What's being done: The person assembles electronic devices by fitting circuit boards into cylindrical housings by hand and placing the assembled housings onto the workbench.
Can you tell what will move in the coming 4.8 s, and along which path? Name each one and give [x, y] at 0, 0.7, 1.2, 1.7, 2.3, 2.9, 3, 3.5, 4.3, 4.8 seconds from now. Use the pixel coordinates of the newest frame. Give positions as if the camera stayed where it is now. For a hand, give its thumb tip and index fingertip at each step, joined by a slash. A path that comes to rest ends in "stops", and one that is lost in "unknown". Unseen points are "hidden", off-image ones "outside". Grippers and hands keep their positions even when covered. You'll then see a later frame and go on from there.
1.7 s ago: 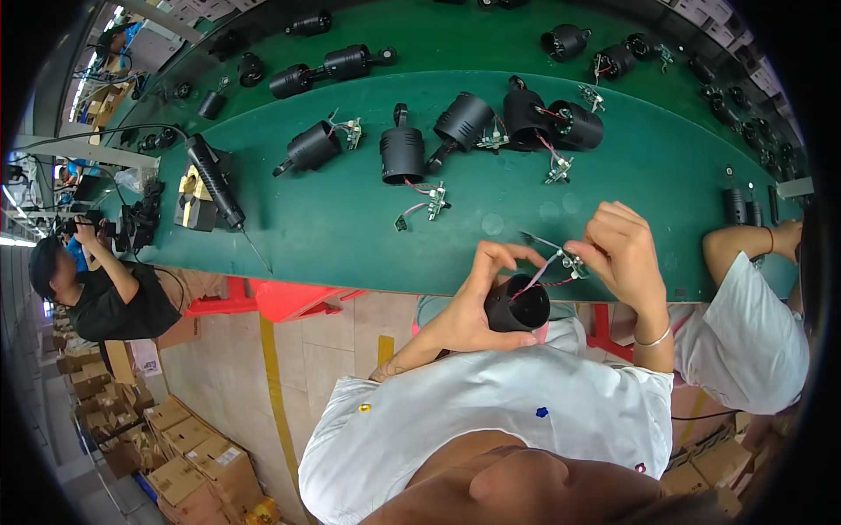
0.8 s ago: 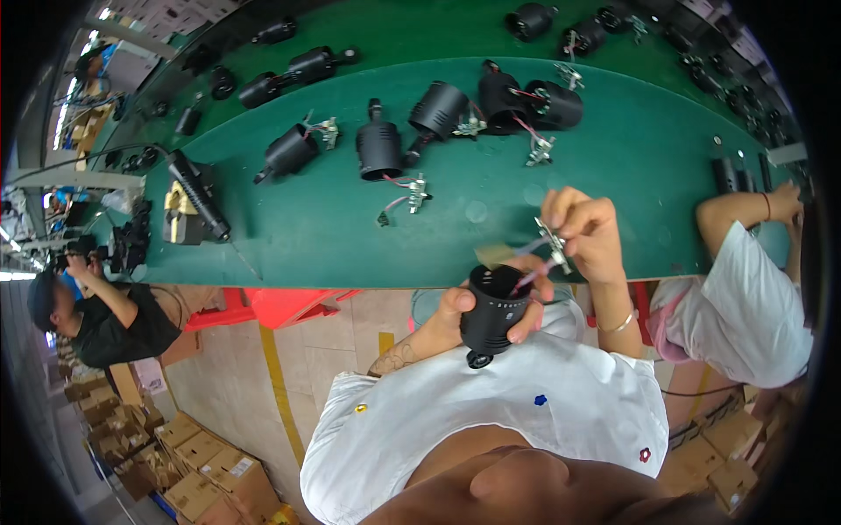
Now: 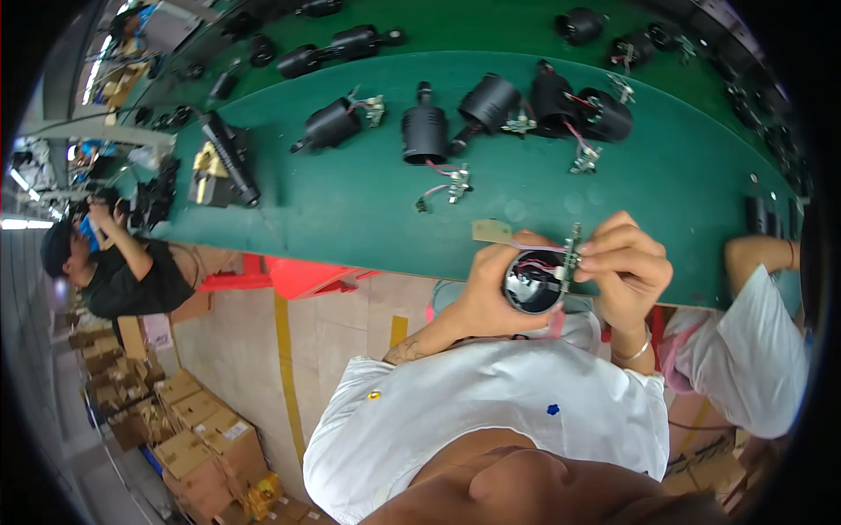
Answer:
black cylindrical housing with wired circuit board: [535, 280] [534, 288] [552, 273] [542, 268] [531, 270] [528, 262] [527, 262] [519, 265] [489, 251] [458, 241]
left hand: [554, 303]/[551, 243] [551, 313]/[549, 240] [560, 311]/[549, 235] [562, 293]/[546, 228] [549, 261]/[538, 232] [541, 261]/[534, 224] [539, 260]/[532, 222] [545, 264]/[489, 205] [522, 250]/[461, 187] [504, 247]/[443, 189]
right hand: [576, 266]/[579, 268] [593, 274]/[595, 280] [597, 257]/[593, 254] [557, 284]/[548, 283] [542, 286]/[530, 287] [539, 273]/[532, 267] [539, 272]/[535, 265] [517, 281]/[506, 231] [529, 336]/[521, 346] [451, 373]/[442, 375]

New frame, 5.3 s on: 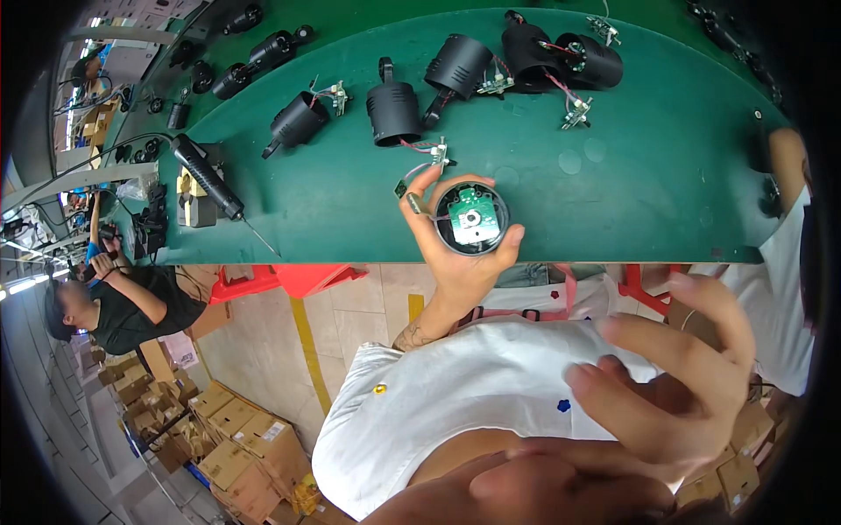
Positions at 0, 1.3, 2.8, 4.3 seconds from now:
black cylindrical housing with wired circuit board: [470, 218] [531, 229] [519, 252] [522, 257]
left hand: [516, 223]/[429, 165] [554, 239]/[521, 177] [519, 228]/[493, 217] [511, 260]/[523, 207]
right hand: [501, 386]/[487, 381] [553, 260]/[560, 233] [502, 264]/[514, 238] [498, 231]/[506, 187]

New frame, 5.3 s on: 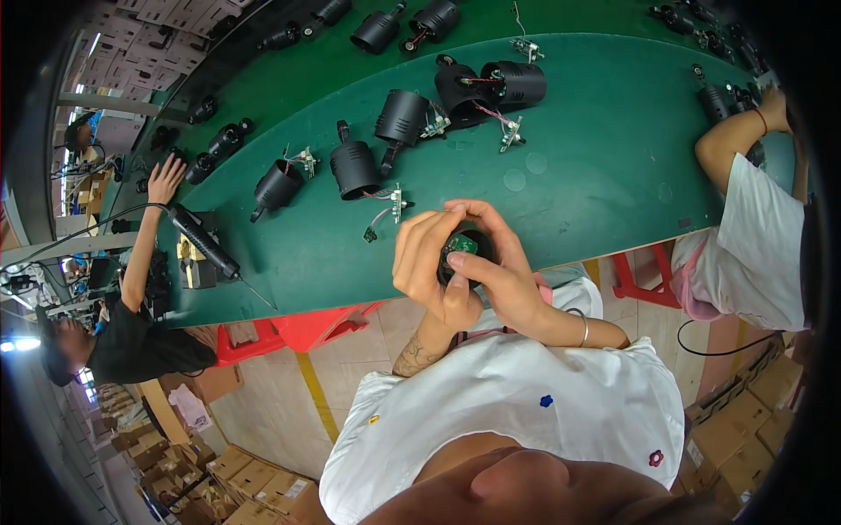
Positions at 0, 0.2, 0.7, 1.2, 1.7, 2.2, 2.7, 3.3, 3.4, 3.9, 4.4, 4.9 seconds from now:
black cylindrical housing with wired circuit board: [464, 257] [465, 264] [458, 268] [496, 248] [585, 8] outside stops
black cylindrical housing with wired circuit board: hidden hidden outside outside outside outside outside [482, 245] [496, 260] [490, 278] [504, 309] [488, 278]
left hand: [474, 272]/[466, 212] [472, 286]/[468, 214] [485, 266]/[484, 217] [508, 245]/[510, 201] [529, 201]/[516, 161] [540, 209]/[535, 187] [514, 204]/[512, 174] [501, 285]/[499, 200] [507, 306]/[519, 220] [497, 327]/[515, 238] [519, 347]/[516, 250] [524, 319]/[475, 202]
right hand: [459, 261]/[444, 210] [454, 267]/[444, 211] [471, 267]/[452, 207] [493, 252]/[468, 188] [578, 37]/[582, 10] outside outside [534, 187]/[508, 149] [520, 177]/[500, 141] [519, 204]/[520, 194] [516, 210]/[543, 221] [501, 212]/[493, 218]

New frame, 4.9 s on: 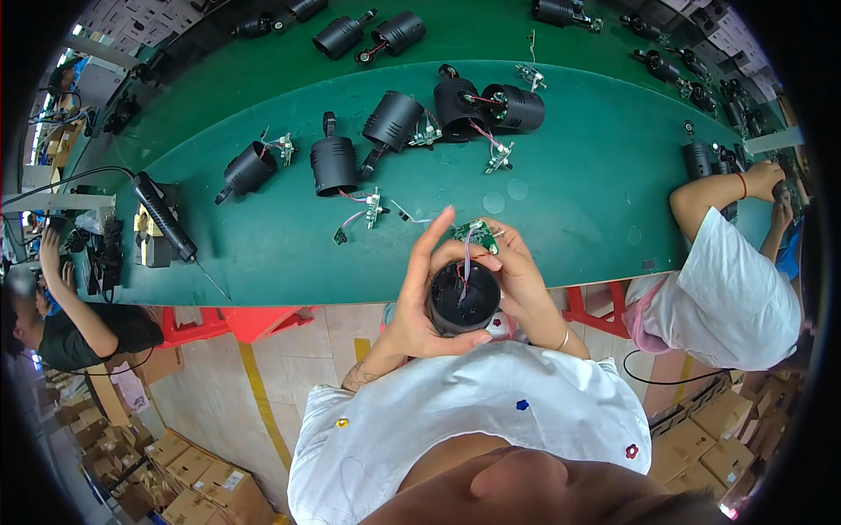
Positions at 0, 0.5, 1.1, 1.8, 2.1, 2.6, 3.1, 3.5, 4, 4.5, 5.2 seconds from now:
black cylindrical housing with wired circuit board: [463, 298] [465, 281] [464, 275] [474, 292] [469, 309] [455, 285] [477, 275] [471, 265] [474, 266] [462, 277] [460, 277]
left hand: [492, 340]/[460, 221] [493, 312]/[466, 230] [497, 287]/[473, 211] [502, 306]/[470, 237] [500, 342]/[508, 261] [479, 316]/[483, 227] [518, 309]/[486, 217] [505, 278]/[485, 225] [497, 275]/[469, 208] [483, 263]/[471, 232] [483, 270]/[436, 239]
right hand: [480, 232]/[470, 236] [498, 252]/[502, 244] [488, 287]/[474, 281] [507, 223]/[545, 238] [463, 225]/[491, 250] [506, 227]/[492, 210] [534, 214]/[533, 199] [513, 243]/[526, 238] [490, 260]/[486, 261] [478, 282]/[462, 287] [466, 262]/[464, 235]

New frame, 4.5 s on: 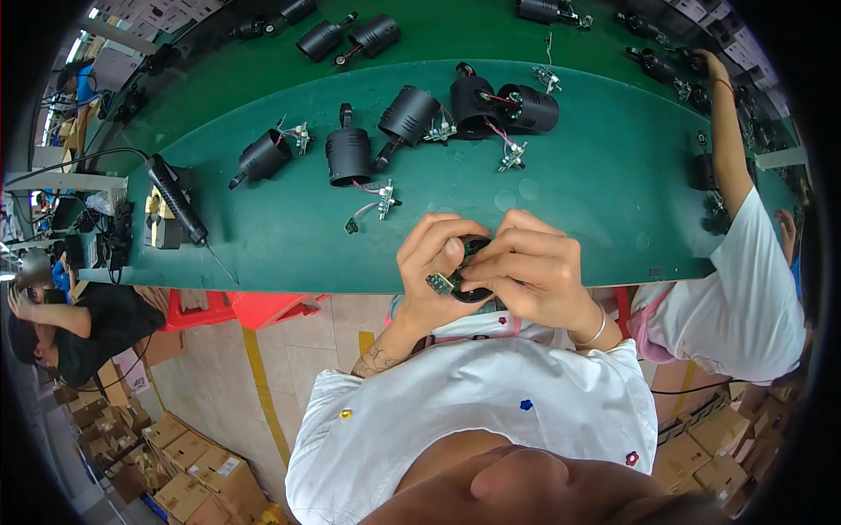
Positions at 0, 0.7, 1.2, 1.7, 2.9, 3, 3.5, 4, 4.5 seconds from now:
black cylindrical housing with wired circuit board: [470, 269] [467, 268] [464, 268] [467, 243] [453, 251] [454, 254] [453, 261] [456, 260] [451, 269]
left hand: [492, 258]/[481, 225] [491, 265]/[446, 229] [483, 252]/[450, 227] [482, 246]/[472, 192] [481, 247]/[452, 218] [477, 247]/[449, 222] [476, 248]/[445, 230] [472, 248]/[448, 239] [474, 249]/[440, 238]
right hand: [486, 275]/[470, 279] [475, 255]/[474, 228] [461, 286]/[442, 248] [486, 250]/[482, 215] [458, 261]/[458, 253] [455, 265]/[455, 256] [446, 270]/[448, 261] [451, 279]/[453, 271] [445, 276]/[448, 263]

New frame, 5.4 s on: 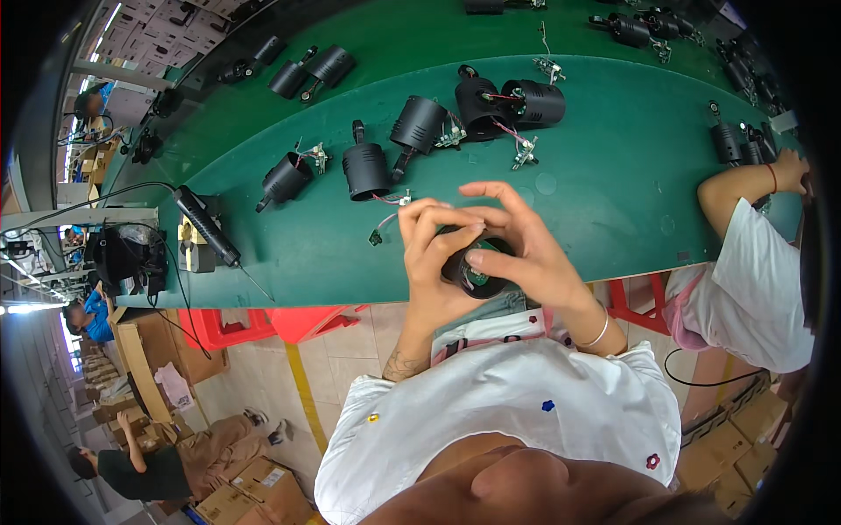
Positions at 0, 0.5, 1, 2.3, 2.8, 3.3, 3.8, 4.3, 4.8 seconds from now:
black cylindrical housing with wired circuit board: [478, 262] [511, 201] [542, 177] [558, 36] [554, 40] [546, 38] [523, 38] stops
black cylindrical housing with wired circuit board: [628, 30] [628, 30] [628, 30] hidden hidden hidden [587, 27] [594, 35] [583, 65]
left hand: [495, 254]/[479, 225] [505, 270]/[483, 226] [526, 316]/[492, 197] [575, 327]/[603, 309] [507, 312]/[527, 284] [470, 268]/[448, 221] [559, 335]/[557, 290] [533, 355]/[534, 341] [594, 310]/[607, 343]
right hand: [468, 267]/[470, 198] [507, 212]/[557, 152] [525, 200]/[603, 179] outside outside outside outside [585, 67]/[585, 3] [584, 102]/[597, 44]

